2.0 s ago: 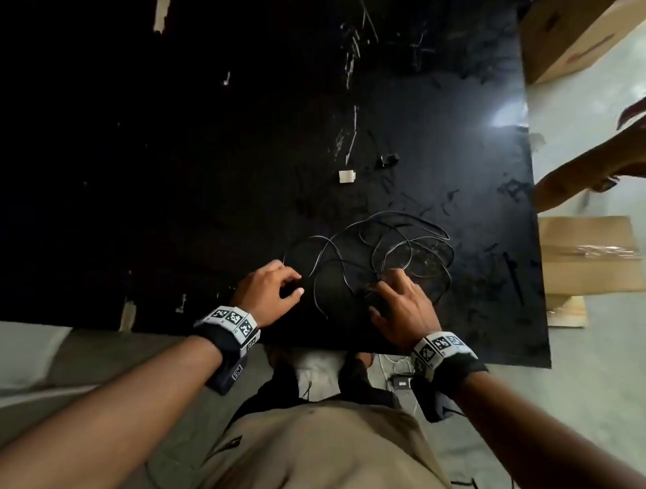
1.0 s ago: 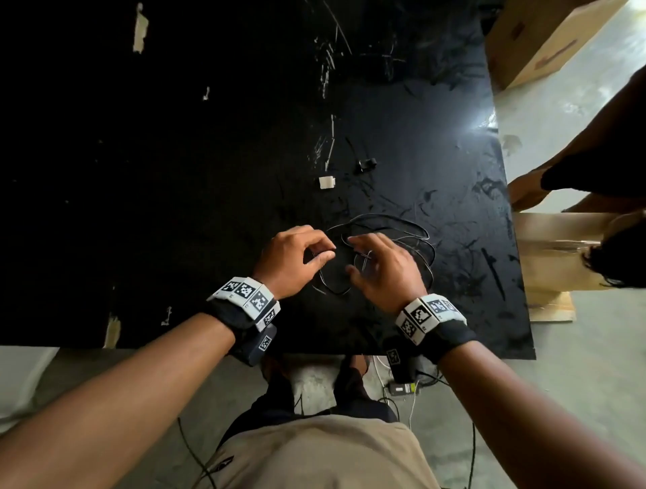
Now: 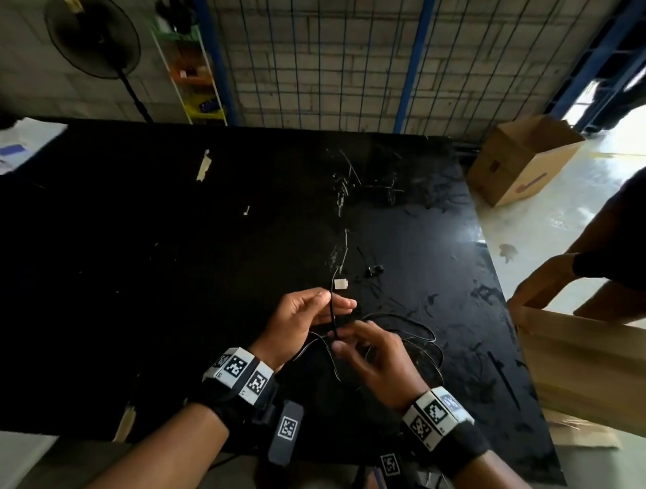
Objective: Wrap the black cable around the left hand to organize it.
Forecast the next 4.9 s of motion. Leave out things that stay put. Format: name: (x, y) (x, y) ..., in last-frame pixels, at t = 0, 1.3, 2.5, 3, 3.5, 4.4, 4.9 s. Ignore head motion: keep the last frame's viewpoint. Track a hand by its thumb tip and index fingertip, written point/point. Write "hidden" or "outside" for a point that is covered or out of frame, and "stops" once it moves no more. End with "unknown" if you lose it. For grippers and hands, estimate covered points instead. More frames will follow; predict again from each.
thin black cable: (376, 328) (357, 339) (371, 356) (344, 317) (335, 299) (332, 310) (356, 318)
left hand: (323, 293)/(345, 305) (226, 207)/(250, 191) (352, 306)/(384, 310) (306, 252)/(327, 244) (290, 206)/(315, 190) (314, 250)/(350, 251) (336, 287)/(351, 294)
right hand: (336, 346)/(333, 338) (365, 325)/(355, 309) (384, 245)/(385, 251) (345, 281)/(337, 282) (344, 304)/(330, 294) (355, 276)/(358, 287) (347, 280)/(358, 284)

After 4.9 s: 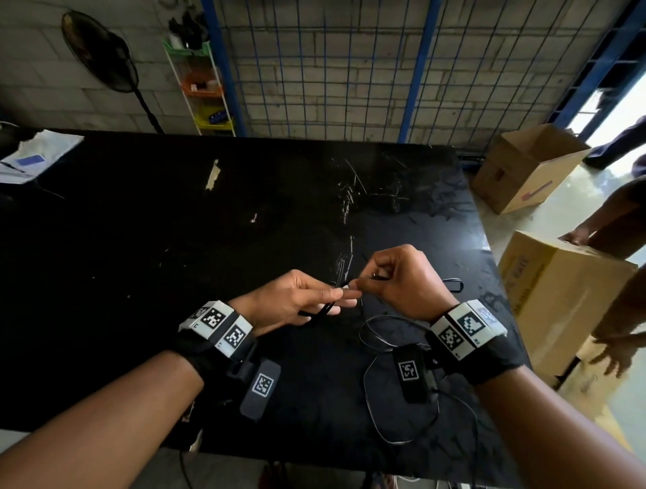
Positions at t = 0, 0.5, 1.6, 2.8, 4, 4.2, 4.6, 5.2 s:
thin black cable: (361, 321) (353, 274) (315, 261) (271, 224) (314, 330) (309, 315) (301, 281) (296, 277)
left hand: (342, 289)/(357, 297) (313, 240)/(328, 236) (257, 191)/(280, 176) (217, 168)/(245, 151) (307, 301)/(329, 303) (302, 284)/(322, 284) (286, 248)/(306, 240) (291, 253)/(308, 253)
right hand: (352, 283)/(363, 288) (353, 271)/(344, 292) (333, 296)/(326, 323) (362, 311)/(357, 316) (339, 238)/(342, 241) (322, 276)/(321, 274) (318, 305)/(316, 307) (334, 289)/(337, 288)

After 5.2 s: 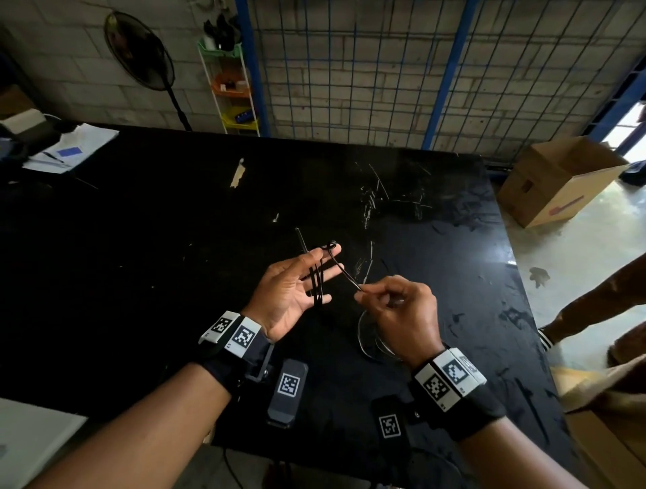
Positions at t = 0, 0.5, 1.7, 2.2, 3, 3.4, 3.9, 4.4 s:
thin black cable: (321, 280) (317, 273) (309, 270) (328, 280) (318, 273) (308, 286) (344, 346) (342, 347)
left hand: (318, 256)/(334, 257) (313, 252)/(327, 254) (313, 260)/(323, 262) (330, 264)/(345, 269) (300, 237)/(329, 234) (300, 239)/(337, 246) (353, 320)/(372, 333) (348, 323)/(364, 342)
right hand: (358, 295)/(361, 294) (382, 297)/(389, 294) (370, 295)/(379, 301) (338, 342)/(346, 331) (337, 322)/(325, 326) (350, 323)/(355, 334) (354, 275)/(347, 291) (354, 292)/(358, 296)

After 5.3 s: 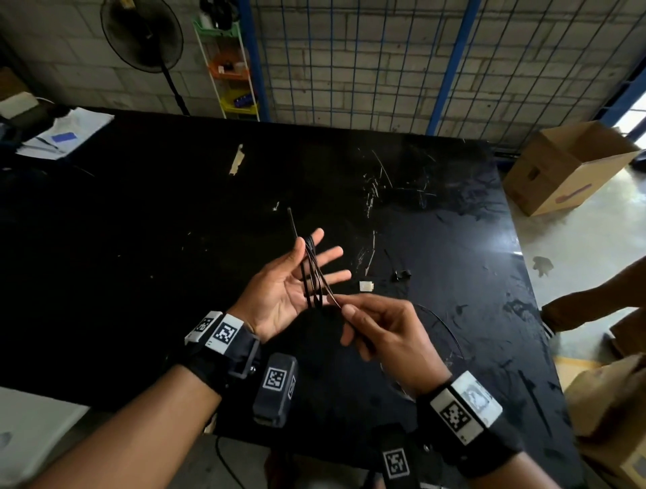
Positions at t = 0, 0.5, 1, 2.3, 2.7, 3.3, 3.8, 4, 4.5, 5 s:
thin black cable: (313, 274) (300, 244) (333, 333) (302, 262) (316, 304) (323, 316) (292, 247) (291, 242) (333, 330) (318, 297)
left hand: (301, 242)/(324, 233) (274, 207)/(312, 196) (339, 300)/(371, 309) (281, 233)/(314, 222) (315, 273)/(349, 272) (318, 292)/(341, 289) (268, 223)/(299, 210) (273, 216)/(306, 202) (335, 302)/(364, 306) (316, 279)/(336, 277)
right hand: (349, 306)/(332, 298) (349, 334)/(337, 334) (357, 272)/(371, 284) (340, 331)/(325, 329) (368, 298)/(371, 311) (356, 277)/(357, 289) (353, 316)/(337, 304) (351, 319)/(337, 314) (351, 273)/(370, 285) (342, 280)/(333, 283)

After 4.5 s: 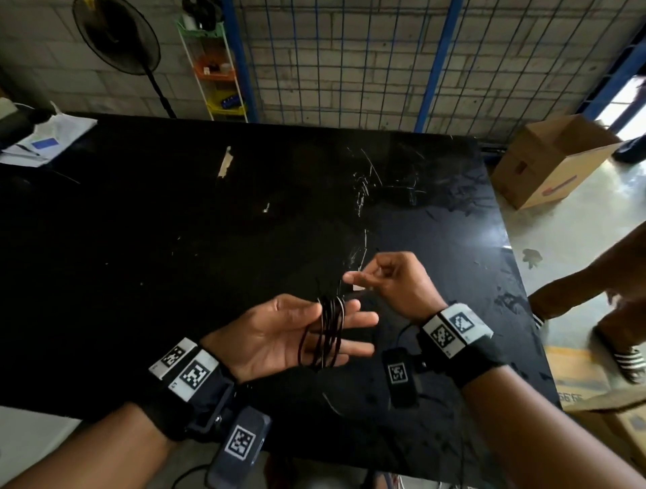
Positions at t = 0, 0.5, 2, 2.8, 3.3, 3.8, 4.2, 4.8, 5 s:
thin black cable: (325, 333) (310, 299) (324, 339) (286, 259) (321, 334) (319, 324) (297, 283) (310, 306) (320, 328)
left hand: (326, 304)/(356, 307) (307, 282)/(327, 278) (318, 320)/(343, 319) (259, 237)/(287, 222) (318, 308)/(351, 304) (318, 299)/(337, 293) (279, 261)/(301, 248) (298, 277)/(337, 267) (315, 301)/(350, 292)
right hand: (342, 274)/(362, 285) (333, 281)/(324, 284) (329, 286)/(345, 297) (342, 329)/(328, 326) (356, 285)/(366, 296) (338, 280)/(343, 288) (339, 316)/(324, 301) (345, 332)/(341, 327) (343, 319)/(332, 320)

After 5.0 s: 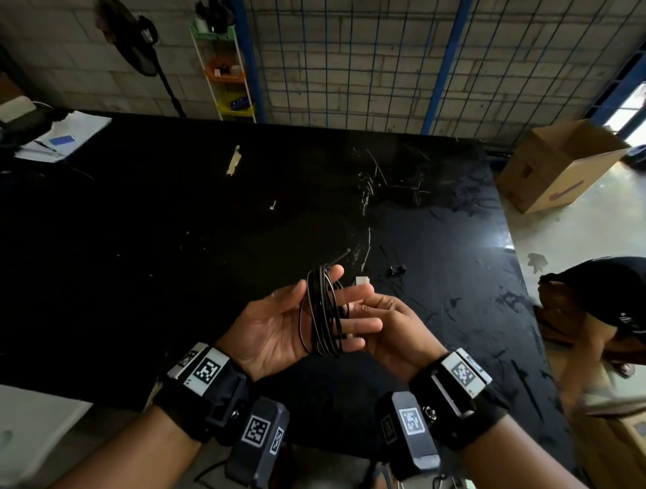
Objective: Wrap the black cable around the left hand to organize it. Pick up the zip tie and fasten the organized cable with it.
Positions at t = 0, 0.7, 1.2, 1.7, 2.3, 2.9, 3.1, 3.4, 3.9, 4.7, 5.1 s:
thin black cable: (323, 312) (327, 316) (343, 336) (360, 336) (363, 345) (338, 334) (320, 319) (309, 300) (308, 301) (297, 322) (312, 320)
black tie with white tag: (361, 280) (361, 280) (361, 280) (361, 280) (361, 280) (361, 280) (361, 280) (361, 280) (355, 289) (362, 324) (352, 321)
left hand: (319, 284)/(352, 278) (320, 285)/(354, 278) (308, 271)/(337, 307) (351, 301)/(349, 310) (352, 314)/(354, 324) (328, 314)/(330, 318) (310, 302)/(312, 305) (297, 285)/(299, 287) (297, 283)/(300, 287) (285, 303)/(286, 309) (296, 302)/(297, 309)
right hand: (345, 304)/(334, 306) (354, 313)/(346, 311) (361, 324)/(358, 312) (365, 318)/(364, 299) (368, 330)/(371, 317) (365, 289)/(362, 291) (377, 272)/(379, 282) (365, 261)/(367, 268) (358, 284)/(364, 289) (365, 317)/(350, 304) (352, 315)/(350, 308)

